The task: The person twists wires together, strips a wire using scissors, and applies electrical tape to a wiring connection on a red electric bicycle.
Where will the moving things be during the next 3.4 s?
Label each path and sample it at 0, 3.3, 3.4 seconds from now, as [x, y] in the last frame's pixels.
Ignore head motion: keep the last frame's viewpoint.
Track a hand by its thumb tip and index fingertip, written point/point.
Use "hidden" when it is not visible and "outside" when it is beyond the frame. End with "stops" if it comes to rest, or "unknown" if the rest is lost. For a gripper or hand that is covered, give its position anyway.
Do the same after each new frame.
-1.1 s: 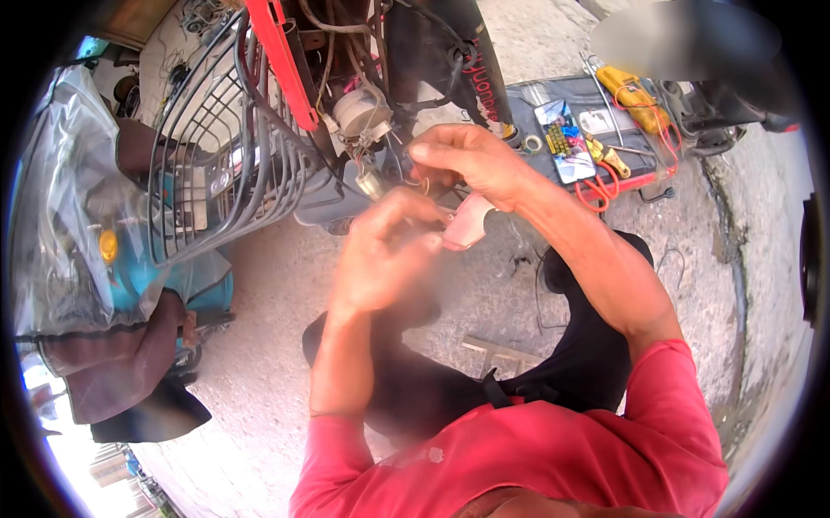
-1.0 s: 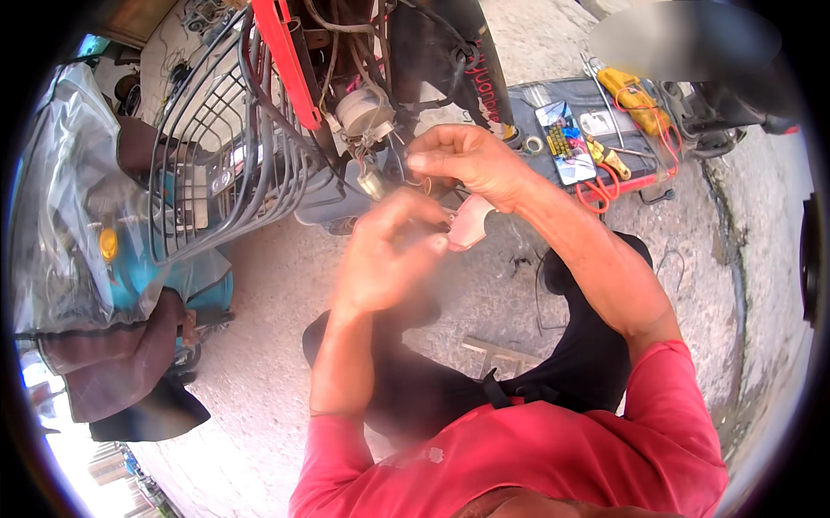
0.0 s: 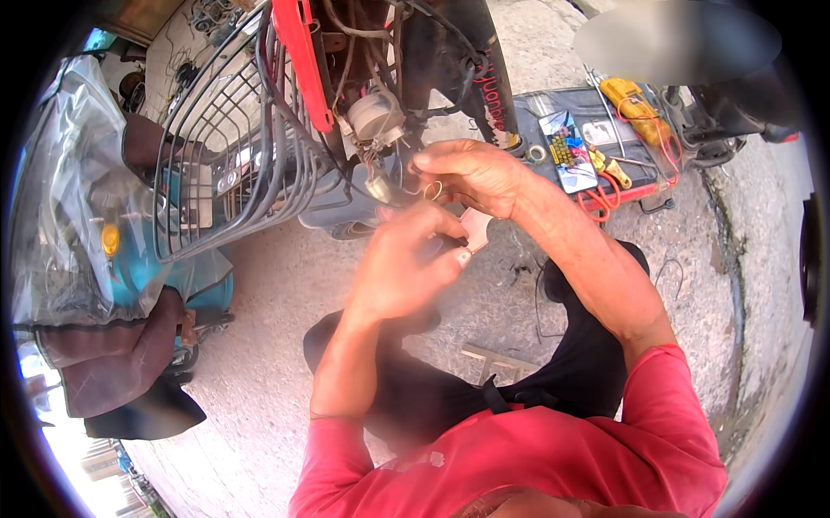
pink plastic light housing: [472, 231] [440, 228] [440, 228]
left hand: [462, 257]/[454, 238] [535, 201]/[537, 167] [531, 203]/[531, 166]
right hand: [419, 159]/[415, 169] [510, 119]/[498, 131] [508, 124]/[496, 136]

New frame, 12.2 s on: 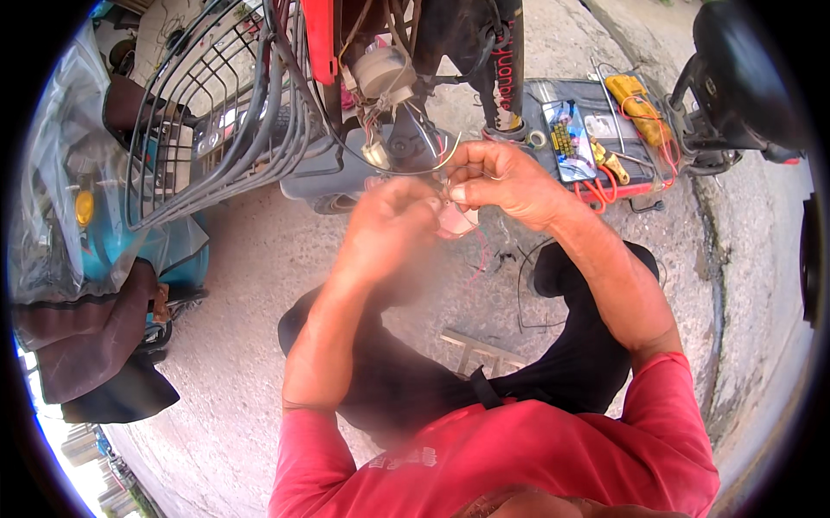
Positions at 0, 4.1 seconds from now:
left hand: [431, 201]/[433, 205] [413, 167]/[409, 159]

